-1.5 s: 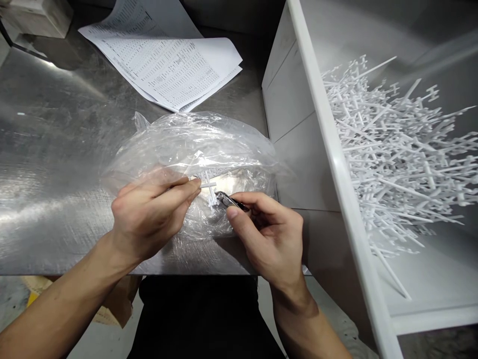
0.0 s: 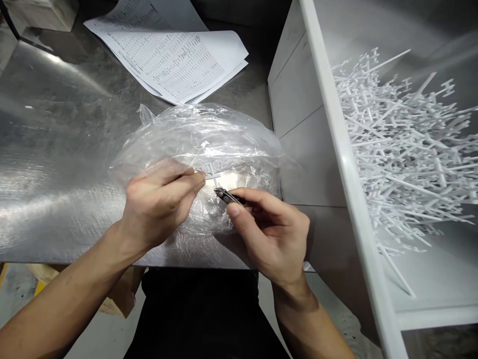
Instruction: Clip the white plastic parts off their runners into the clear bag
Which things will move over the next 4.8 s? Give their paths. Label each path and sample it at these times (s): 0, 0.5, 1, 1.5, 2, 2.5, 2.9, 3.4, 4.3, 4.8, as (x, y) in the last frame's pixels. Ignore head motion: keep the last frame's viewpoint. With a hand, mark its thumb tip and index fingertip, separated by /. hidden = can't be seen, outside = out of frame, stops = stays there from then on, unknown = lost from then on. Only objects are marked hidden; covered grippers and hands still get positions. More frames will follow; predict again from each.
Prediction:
metal nail clipper: (226, 196) (227, 194) (242, 191) (246, 190) (242, 188) (240, 186) (238, 189) (235, 189) (237, 195) (236, 199)
white plastic runner: (213, 177) (213, 178) (221, 192) (224, 193) (226, 202) (227, 200) (227, 200) (225, 199) (218, 184) (217, 181)
left hand: (197, 174)/(202, 181) (199, 177)/(203, 186) (204, 194)/(213, 199) (202, 198)/(217, 200) (201, 198)/(220, 203) (198, 195)/(220, 201) (201, 196)/(218, 202) (204, 197)/(217, 202) (199, 183)/(209, 186) (199, 180)/(207, 185)
right hand: (226, 203)/(226, 195) (228, 199)/(227, 197) (238, 202)/(244, 186) (241, 200)/(246, 184) (242, 195)/(243, 185) (242, 187)/(241, 188) (237, 196)/(239, 188) (235, 196)/(235, 188) (239, 200)/(238, 194) (237, 203)/(239, 195)

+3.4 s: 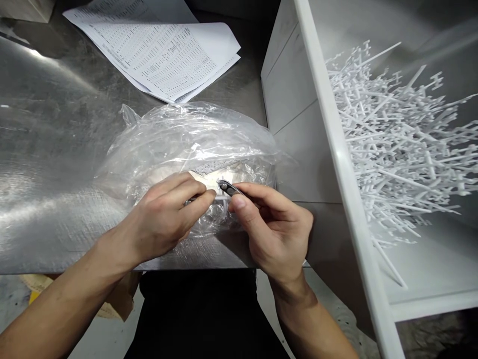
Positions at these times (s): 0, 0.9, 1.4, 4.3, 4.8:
metal nail clipper: (229, 188) (232, 195) (231, 199) (232, 228) (204, 225)
white plastic runner: (220, 198) (213, 184) (211, 180) hidden hidden
left hand: (198, 198)/(213, 202) (193, 183)/(204, 186) (193, 180)/(201, 185) unknown
right hand: (230, 195)/(230, 188) (234, 200)/(233, 193) (232, 203)/(234, 195) (231, 238)/(234, 218) (192, 233)/(204, 219)

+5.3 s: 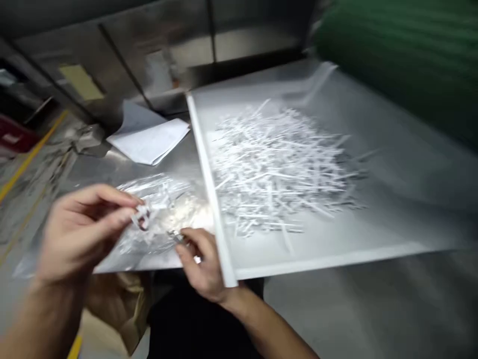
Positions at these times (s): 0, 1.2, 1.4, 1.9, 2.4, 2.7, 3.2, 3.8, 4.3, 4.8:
metal nail clipper: (181, 240) (175, 203) (182, 203) (172, 211) (168, 214) (168, 214) (173, 211) (166, 216) (166, 217) (171, 211)
white plastic runner: (140, 214) (159, 230) (164, 220) (162, 223) (169, 227) (168, 226) (173, 224) (172, 224) (173, 224) (178, 222)
left hand: (143, 208)/(136, 206) (147, 224)/(149, 223) (153, 220)/(158, 221) (153, 222)/(156, 222) (161, 225)/(158, 228) (159, 225)/(158, 230) (162, 223)/(163, 227) (163, 226)/(164, 227) (164, 224)/(164, 229) (166, 222)/(166, 226)
right hand: (176, 248)/(177, 233) (175, 209)/(175, 201) (179, 209)/(182, 201) (171, 217)/(172, 210) (166, 218)/(168, 214) (167, 219)/(167, 215) (172, 213)/(173, 213) (166, 222)/(164, 217) (165, 220)/(164, 218) (172, 212)/(172, 215)

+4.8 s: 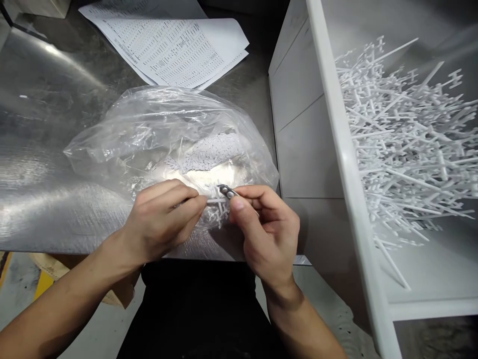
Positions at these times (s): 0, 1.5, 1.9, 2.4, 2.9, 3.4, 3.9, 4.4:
white plastic runner: (216, 201) (202, 189) (202, 188) (204, 189) (209, 181) (208, 181) (208, 181) (206, 175)
left hand: (200, 200)/(202, 207) (190, 188)/(190, 202) (189, 189)/(185, 200) (192, 187)/(192, 197) (193, 181)/(196, 187) (194, 182)/(195, 186) (195, 182)/(196, 188) (191, 180)/(196, 184)
right hand: (231, 196)/(231, 199) (225, 206)/(228, 196) (223, 208)/(226, 193) (228, 199)/(225, 192) (235, 189)/(234, 186) (223, 207)/(224, 196) (223, 205)/(223, 195) (233, 200)/(237, 191)

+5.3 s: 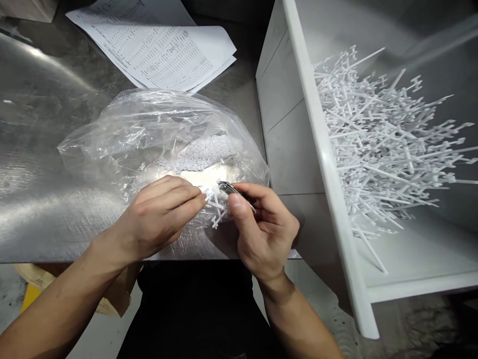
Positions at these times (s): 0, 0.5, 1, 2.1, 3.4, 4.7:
metal nail clipper: (231, 190) (231, 192) (221, 200) (223, 208) (226, 196) (233, 192)
white plastic runner: (214, 203) (214, 201) (210, 197) (204, 185) (204, 185) (111, 294)
left hand: (194, 201)/(206, 207) (193, 198)/(206, 203) (195, 199)/(206, 202) (189, 187)/(195, 188) (185, 187)/(193, 188) (115, 263)/(125, 249)
right hand: (229, 195)/(230, 188) (228, 196)/(232, 189) (214, 206)/(219, 195) (220, 213)/(222, 203) (226, 200)/(228, 190) (233, 197)/(240, 188)

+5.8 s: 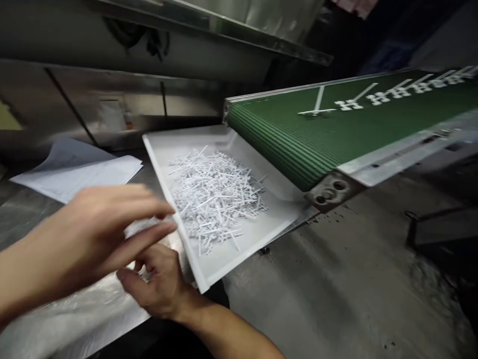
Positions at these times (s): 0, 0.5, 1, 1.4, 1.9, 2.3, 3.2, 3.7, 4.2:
metal nail clipper: hidden hidden (132, 263) (135, 247) (137, 249) (136, 251) (132, 254) (131, 253) (138, 256)
white plastic runner: (317, 108) (329, 100) (48, 257) (92, 268) (117, 262) (118, 261) (117, 261) (120, 263) (107, 256)
left hand: (192, 211)/(184, 202) (322, 84)/(313, 95) (64, 280)/(66, 277) (100, 275)/(100, 274) (115, 276)/(118, 271) (113, 278)/(121, 271) (114, 280)/(124, 270) (115, 281)/(126, 272) (109, 274)/(110, 268)

